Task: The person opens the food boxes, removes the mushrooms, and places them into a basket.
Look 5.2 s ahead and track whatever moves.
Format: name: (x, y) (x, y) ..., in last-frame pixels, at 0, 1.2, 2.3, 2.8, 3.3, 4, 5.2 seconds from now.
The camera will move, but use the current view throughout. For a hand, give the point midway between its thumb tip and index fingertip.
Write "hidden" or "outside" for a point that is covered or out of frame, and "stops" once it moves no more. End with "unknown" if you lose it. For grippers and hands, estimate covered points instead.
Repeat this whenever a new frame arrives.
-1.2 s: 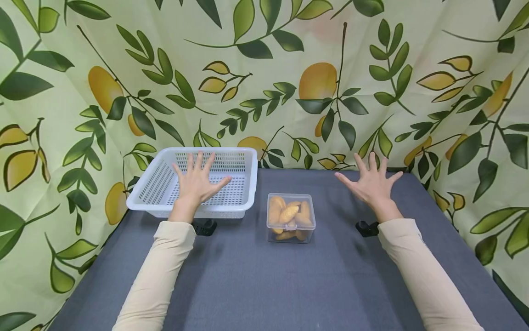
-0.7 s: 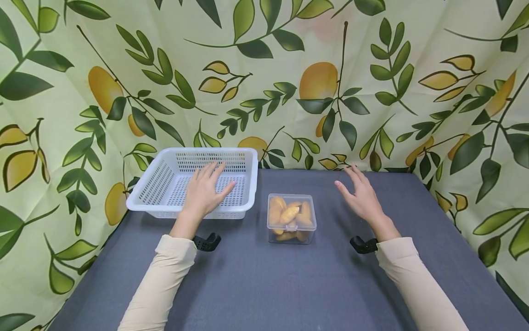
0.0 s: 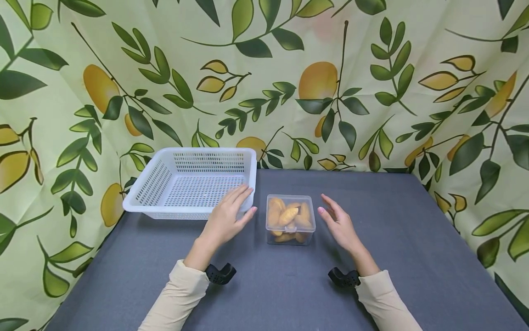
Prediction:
left hand: (255, 201) (296, 226) (296, 227) (296, 226) (294, 227) (295, 226) (285, 231)
right hand: (324, 203) (306, 221) (303, 222) stops

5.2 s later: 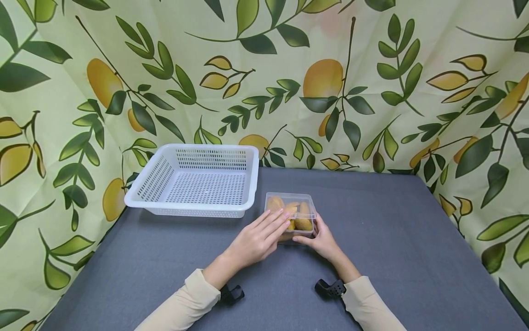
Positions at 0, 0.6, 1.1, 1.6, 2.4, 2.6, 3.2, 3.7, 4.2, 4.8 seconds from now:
clear hinged food box lid: (290, 205) (290, 203) (290, 203) (291, 199) (292, 190) (293, 188) (291, 183) (291, 180) stops
left hand: (286, 230) (277, 225) (277, 225) (277, 218) (279, 198) (279, 194) (282, 181) (284, 173) (284, 168) (282, 168)
right hand: (303, 225) (309, 215) stops

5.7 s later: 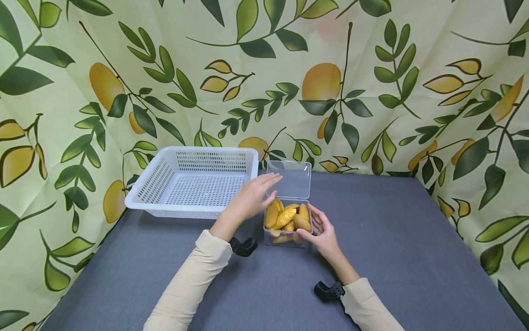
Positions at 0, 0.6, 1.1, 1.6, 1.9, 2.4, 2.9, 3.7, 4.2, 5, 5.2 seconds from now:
yellow-brown mushroom: (303, 219) (303, 219) (303, 219) (303, 219) (303, 219) (304, 216) (301, 212) (281, 196) (264, 188) (235, 185) (229, 188)
left hand: (282, 185) (295, 211) (304, 222) (306, 225) (306, 225) (307, 223) (301, 219) (282, 202) (264, 193) (234, 185) (229, 184)

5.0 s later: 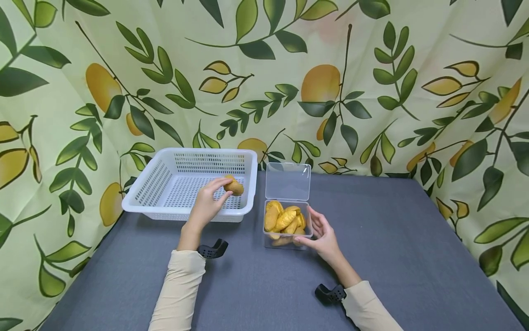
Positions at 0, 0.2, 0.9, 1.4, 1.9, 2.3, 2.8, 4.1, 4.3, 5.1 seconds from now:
yellow-brown mushroom: (272, 215) (272, 215) (272, 215) (272, 215) (272, 215) (272, 215) (271, 214) (272, 211) (273, 207) (269, 198)
left hand: (233, 187) (228, 186) (232, 185) (247, 190) (263, 201) (273, 215) (276, 222) (279, 216) (279, 215) (271, 203)

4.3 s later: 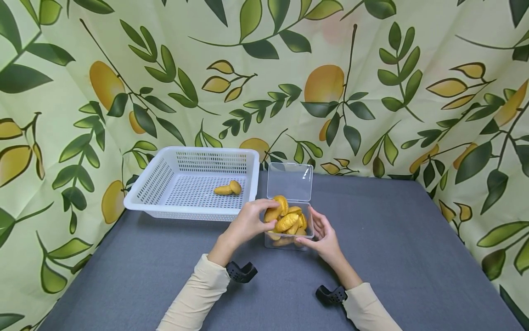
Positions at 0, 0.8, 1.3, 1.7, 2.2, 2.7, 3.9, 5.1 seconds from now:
yellow-brown mushroom: (276, 208) (271, 199) (251, 188) (237, 186) (228, 203) stops
left hand: (281, 215) (273, 204) (251, 192) (237, 188) (232, 189) (235, 190) (275, 208) (295, 223)

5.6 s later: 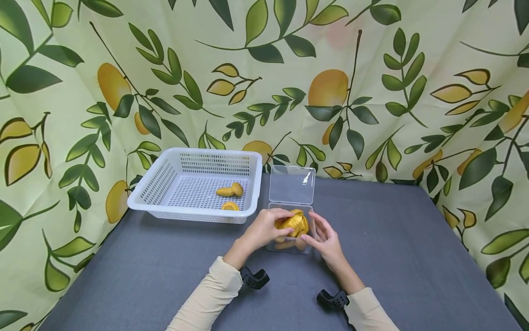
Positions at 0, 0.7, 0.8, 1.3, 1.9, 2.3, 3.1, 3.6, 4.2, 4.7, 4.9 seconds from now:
yellow-brown mushroom: (289, 222) (282, 208) (276, 205) (249, 193) (225, 189) (213, 199) (197, 195) stops
left hand: (297, 225) (289, 209) (285, 206) (256, 190) (230, 182) (221, 183) (241, 188) (257, 194) (289, 213) (299, 225) (299, 227)

